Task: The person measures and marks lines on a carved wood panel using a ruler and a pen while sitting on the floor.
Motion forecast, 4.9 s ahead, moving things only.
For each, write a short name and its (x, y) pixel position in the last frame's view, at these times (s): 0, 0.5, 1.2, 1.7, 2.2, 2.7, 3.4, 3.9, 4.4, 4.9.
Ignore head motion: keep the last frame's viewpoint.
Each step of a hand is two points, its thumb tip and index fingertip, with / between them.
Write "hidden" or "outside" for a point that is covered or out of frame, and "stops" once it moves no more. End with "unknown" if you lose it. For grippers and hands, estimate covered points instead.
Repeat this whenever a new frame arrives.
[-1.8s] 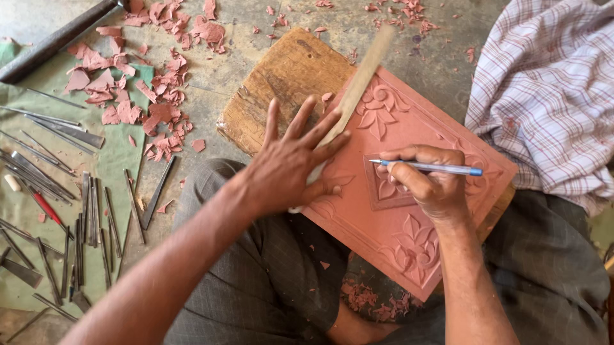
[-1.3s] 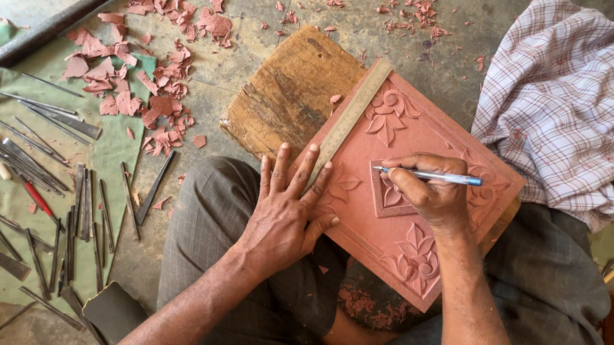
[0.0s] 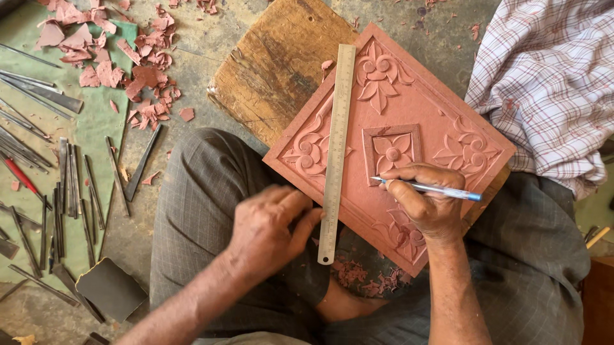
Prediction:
steel ruler: (337, 154) (338, 154) (342, 151) (353, 150) (357, 154) stops
blue ballpoint pen: (427, 188) (426, 188) (424, 188) (422, 190) (422, 194) (423, 193) (409, 153) (406, 155) (411, 159) (414, 202)
left hand: (323, 216)/(304, 207) (326, 214)/(305, 147) (340, 223)/(342, 115) (358, 217)/(349, 112) (363, 217)/(353, 114) (364, 217)/(353, 113) (360, 217)/(350, 115) stops
right hand: (396, 181)/(388, 175) (397, 182)/(387, 175) (394, 182)/(384, 175) (391, 181)/(384, 173) (392, 184)/(383, 177) (393, 185)/(384, 177) (390, 141)/(377, 130) (386, 142)/(377, 130) (390, 145)/(379, 136) (391, 184)/(384, 178)

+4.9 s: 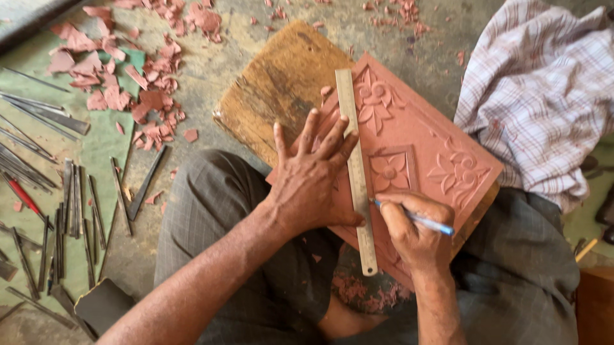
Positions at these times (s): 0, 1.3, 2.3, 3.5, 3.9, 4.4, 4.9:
steel ruler: (356, 171) (352, 189) (341, 189) stops
blue ballpoint pen: (412, 216) (532, 190) (496, 202) (464, 196) (464, 195) (468, 197) (460, 232)
carved reddish square panel: (388, 172) (395, 175) (388, 190) stops
left hand: (358, 229)/(351, 131) (349, 247)/(346, 146) (277, 192)/(226, 123) (251, 221)/(199, 164) stops
right hand: (389, 199)/(382, 193) (521, 166)/(518, 154) (474, 188)/(464, 173) (438, 186)/(428, 177) (439, 186)/(427, 177) (443, 185)/(432, 177) (434, 220)/(423, 208)

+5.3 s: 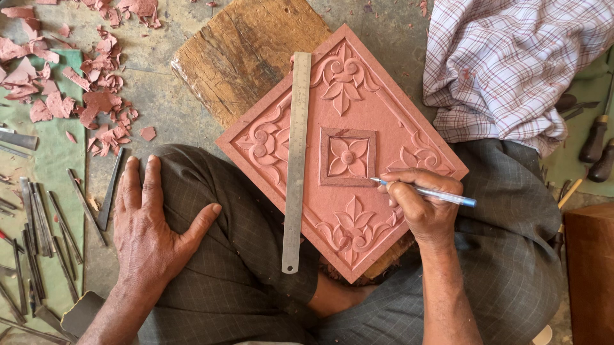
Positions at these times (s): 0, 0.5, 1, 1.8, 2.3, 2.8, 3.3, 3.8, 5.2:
steel ruler: (296, 162) (296, 162) (304, 159) (362, 168) (365, 170) (365, 170) (362, 168) hidden (343, 196)
blue ballpoint pen: (423, 191) (421, 190) (419, 190) (422, 201) (421, 199) (422, 197) (422, 153) (421, 175) (459, 182)
left hand: (216, 210)/(150, 159) (241, 188)/(179, 120) (306, 203)/(307, 100) (364, 219)/(359, 111) (366, 222)/(366, 115) stops
right hand: (400, 184)/(387, 176) (399, 183)/(386, 175) (397, 182)/(383, 175) (395, 184)/(387, 176) (396, 184)/(386, 176) (398, 181)/(388, 173) (398, 140)/(388, 130) (397, 158)/(386, 152) (454, 153)/(451, 133)

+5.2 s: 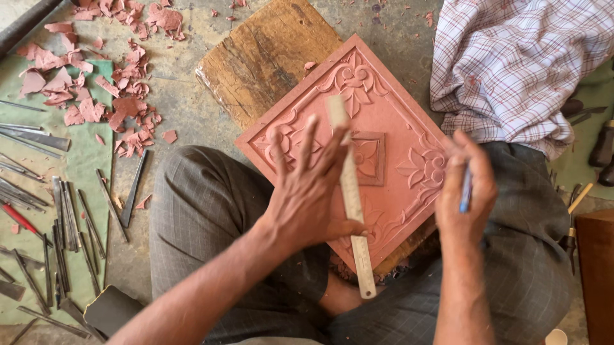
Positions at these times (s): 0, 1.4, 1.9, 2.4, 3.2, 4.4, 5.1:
steel ruler: (351, 196) (276, 93) (259, 62) (183, 24) outside outside (177, 12)
blue ballpoint pen: (466, 182) (398, 190) (446, 152) (399, 59) (394, 58) (396, 106) (396, 106)
carved reddish square panel: (357, 158) (339, 95) (315, 87) (313, 81) stops
worn wooden support block: (271, 59) outside outside outside stops
left hand: (362, 240)/(338, 145) (306, 87)/outside (272, 76)/(258, 40) (187, 24)/(193, 35) (162, 2)/(169, 16) outside/(166, 13) outside
right hand: (460, 153)/(457, 134) (387, 164)/(401, 158) (440, 130)/(429, 111) (372, 57)/(363, 52) (367, 56)/(357, 52) (370, 102)/(362, 96) (370, 103)/(362, 96)

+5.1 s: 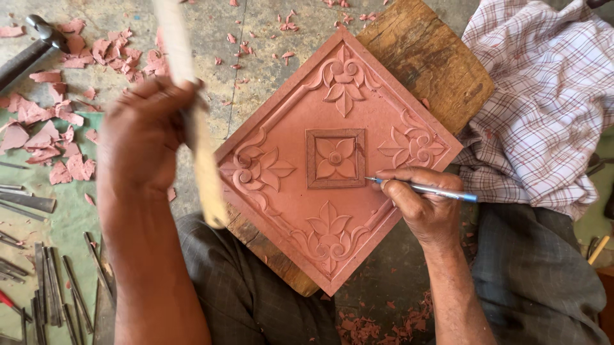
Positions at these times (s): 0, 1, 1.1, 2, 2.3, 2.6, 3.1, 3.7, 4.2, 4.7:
steel ruler: (190, 101) (352, 174) stops
blue ballpoint pen: (422, 189) (416, 187) (415, 188) (413, 186) (408, 153) (404, 149) (402, 149) (405, 189) (403, 167) (403, 182)
left hand: (182, 84)/(191, 82) (357, 215)/(348, 124) (357, 215)/(347, 121) (356, 215)/(350, 120) (352, 218)/(348, 123) stops
right hand: (394, 184)/(384, 175) (387, 180)/(377, 172) (385, 181)/(376, 172) (384, 182)/(376, 173) (384, 141)/(378, 132) (386, 139)/(375, 130) (384, 138)/(373, 129) (385, 172)/(378, 161) (379, 154)/(376, 141) (382, 165)/(375, 155)

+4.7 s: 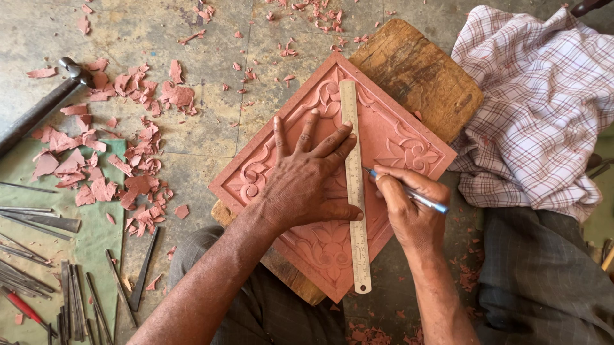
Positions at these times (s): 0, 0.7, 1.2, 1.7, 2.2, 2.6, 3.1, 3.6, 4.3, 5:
steel ruler: (355, 184) (355, 184) (356, 184) (337, 199) (310, 200) (318, 188) (318, 183) (316, 177) (316, 153) (315, 151)
blue ballpoint pen: (408, 191) (412, 203) (414, 214) (431, 259) (340, 302) (336, 300) (342, 302) (340, 304) (332, 273) (328, 272)
left hand: (358, 227)/(351, 136) (359, 229)/(351, 138) (360, 230)/(354, 138) (344, 239)/(325, 155) (313, 246)/(299, 158) (320, 237)/(313, 145) (320, 229)/(313, 135) (317, 228)/(311, 127) (313, 217)/(312, 107) (316, 215)/(316, 111)
right hand: (387, 175)/(379, 166) (393, 191)/(384, 184) (395, 198)/(383, 191) (408, 235)/(405, 218) (318, 288)/(322, 267) (313, 287)/(317, 270) (317, 285)/(322, 273) (316, 282)/(320, 279) (312, 257)/(316, 248) (312, 255)/(315, 249)

